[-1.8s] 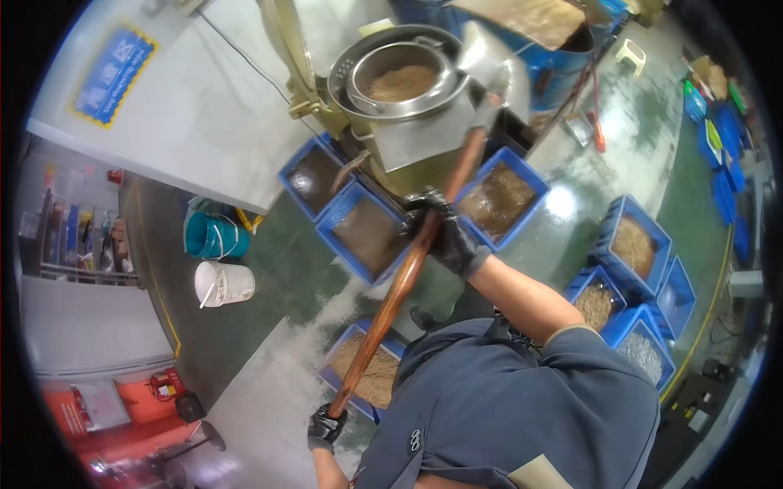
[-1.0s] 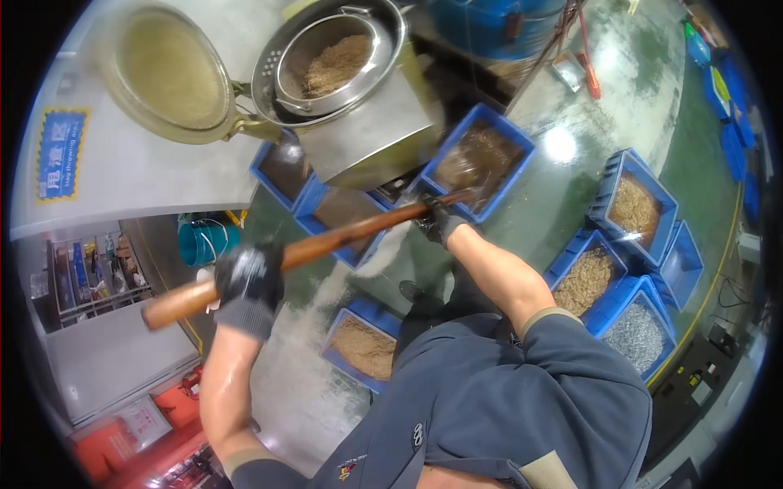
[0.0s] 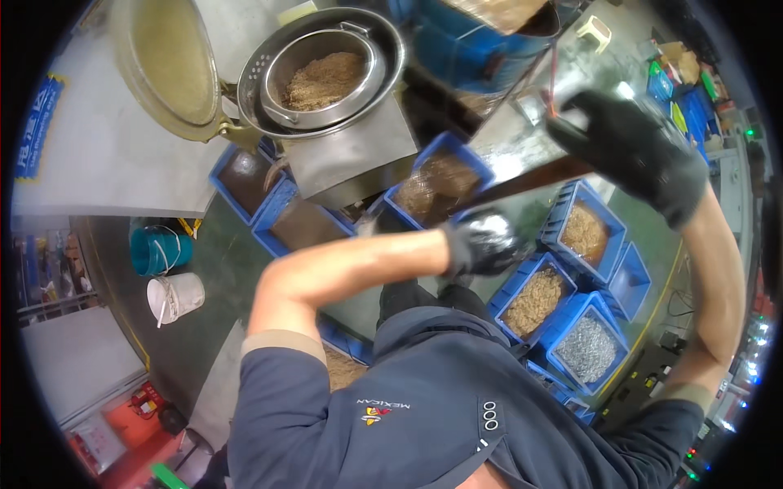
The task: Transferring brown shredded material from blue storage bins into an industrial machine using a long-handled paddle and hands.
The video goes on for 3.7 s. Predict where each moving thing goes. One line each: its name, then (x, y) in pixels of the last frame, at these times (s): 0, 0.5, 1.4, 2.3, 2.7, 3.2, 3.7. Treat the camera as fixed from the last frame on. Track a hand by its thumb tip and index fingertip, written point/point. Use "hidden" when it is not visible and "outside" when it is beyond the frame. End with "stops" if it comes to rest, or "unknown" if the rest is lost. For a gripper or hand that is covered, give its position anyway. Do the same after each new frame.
long wooden-handled metal shovel: (514, 186) (550, 245) (502, 258) (488, 274) (487, 279) (504, 273) (544, 272)
left hand: (497, 250)/(514, 241) (392, 285)/(393, 287) (455, 268)/(461, 272) (460, 236)/(468, 239) (469, 241)/(475, 246) (487, 237)/(492, 243) (528, 237)/(533, 245)
right hand: (563, 144)/(567, 131) (650, 289)/(649, 280) (590, 339)/(594, 325) (572, 362)/(573, 361) (563, 376)/(563, 375) (580, 382)/(582, 381) (629, 394)/(630, 395)

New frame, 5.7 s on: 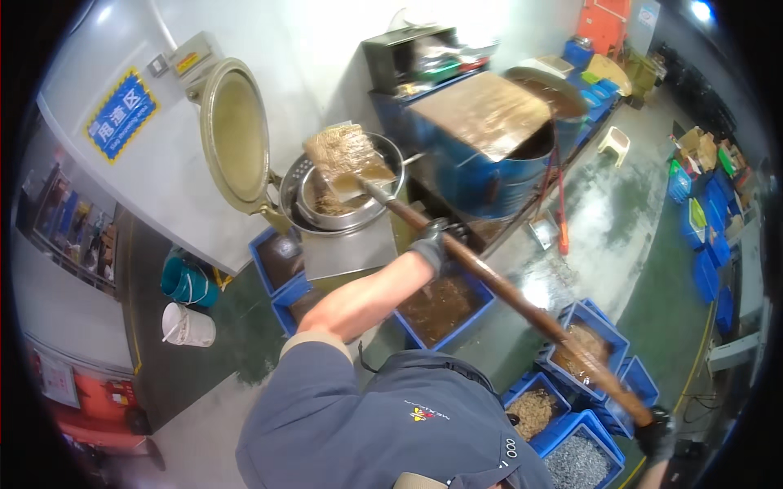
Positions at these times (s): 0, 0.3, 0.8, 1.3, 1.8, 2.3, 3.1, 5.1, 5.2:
long wooden-handled metal shovel: (471, 260) (431, 273) (444, 277) (454, 297) (500, 308) (512, 366) (526, 365) (267, 212) (268, 213)
left hand: (447, 217)/(453, 222) (413, 236)/(416, 240) (430, 240)/(432, 244) (439, 253)/(442, 258) (520, 314)/(523, 317) (529, 374)/(530, 381) (476, 370)/(480, 364) (290, 242)/(289, 247) (289, 242)/(288, 246)
right hand: (643, 419)/(642, 415) (562, 444)/(559, 441) (549, 453)/(551, 446) (551, 458)/(555, 450) (562, 451)/(569, 441) (562, 483)/(565, 480) (592, 414)/(596, 413) (357, 235)/(350, 226) (356, 236)/(350, 227)

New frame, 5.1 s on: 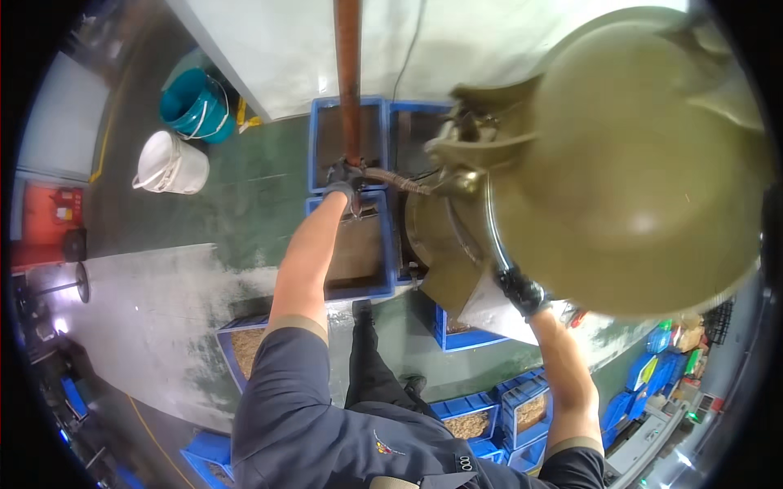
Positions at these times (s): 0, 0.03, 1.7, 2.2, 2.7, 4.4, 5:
blue bin of wet brown shavings: (465, 330) (465, 330) (465, 330) (465, 330) (465, 330) (479, 311) (483, 320)
small hand scraper: (603, 286) (603, 286) (603, 286) (603, 286) (612, 281) (455, 343) (458, 354)
left hand: (368, 166)/(357, 165) (363, 163)/(354, 161) (340, 359)/(345, 356) (423, 346)/(422, 342) (429, 385)/(425, 382) (427, 321)/(423, 318) (457, 338)/(440, 326)
right hand: (503, 269)/(502, 250) (500, 267)/(499, 247) (510, 343)/(512, 330) (535, 392)/(531, 392) (598, 282)/(604, 275) (455, 346)/(451, 343) (456, 357)/(451, 356)

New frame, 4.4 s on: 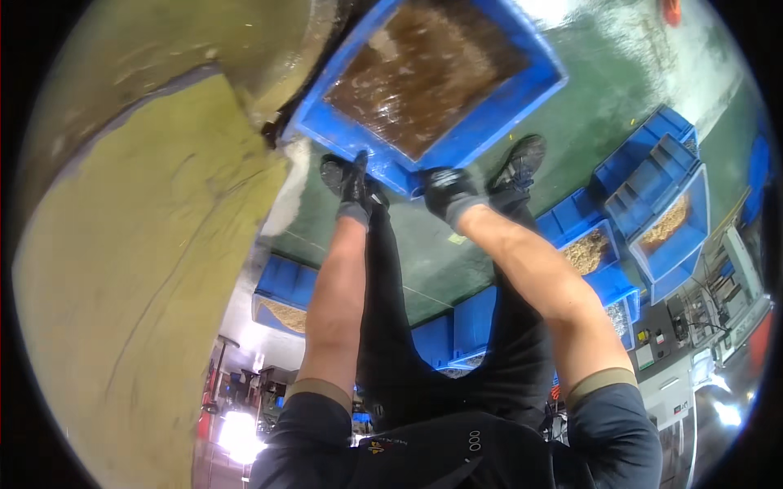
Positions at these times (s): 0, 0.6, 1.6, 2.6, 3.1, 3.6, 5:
blue bin of wet brown shavings: (422, 83) (429, 105) (441, 106) (455, 100) (450, 101) (445, 109) (452, 106)
small hand scraper: (416, 183) (439, 197) (447, 171) (491, 87) (453, 106) (381, 153) (437, 191)
left hand: (361, 164)/(361, 157) (397, 183)/(363, 174) (413, 190)/(402, 185) (431, 198)/(424, 190) (437, 197)/(428, 189) (440, 201)/(431, 189) (433, 208)/(434, 188)
right hand: (429, 180)/(425, 174) (448, 196)/(443, 193) (468, 162)/(470, 159) (504, 106)/(503, 98) (472, 136)/(469, 123) (406, 153)/(408, 162) (455, 187)/(452, 177)

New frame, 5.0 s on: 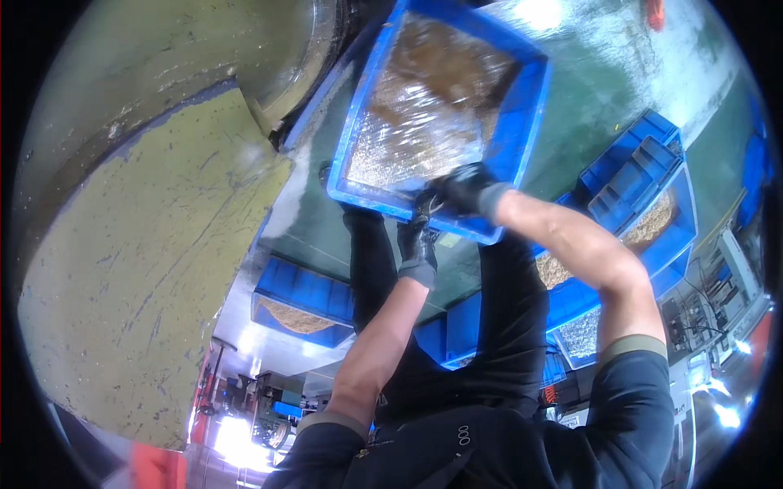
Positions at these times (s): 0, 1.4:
small hand scraper: (426, 193) (405, 75)
right hand: (442, 189)/(440, 181) (424, 98)/(428, 91)

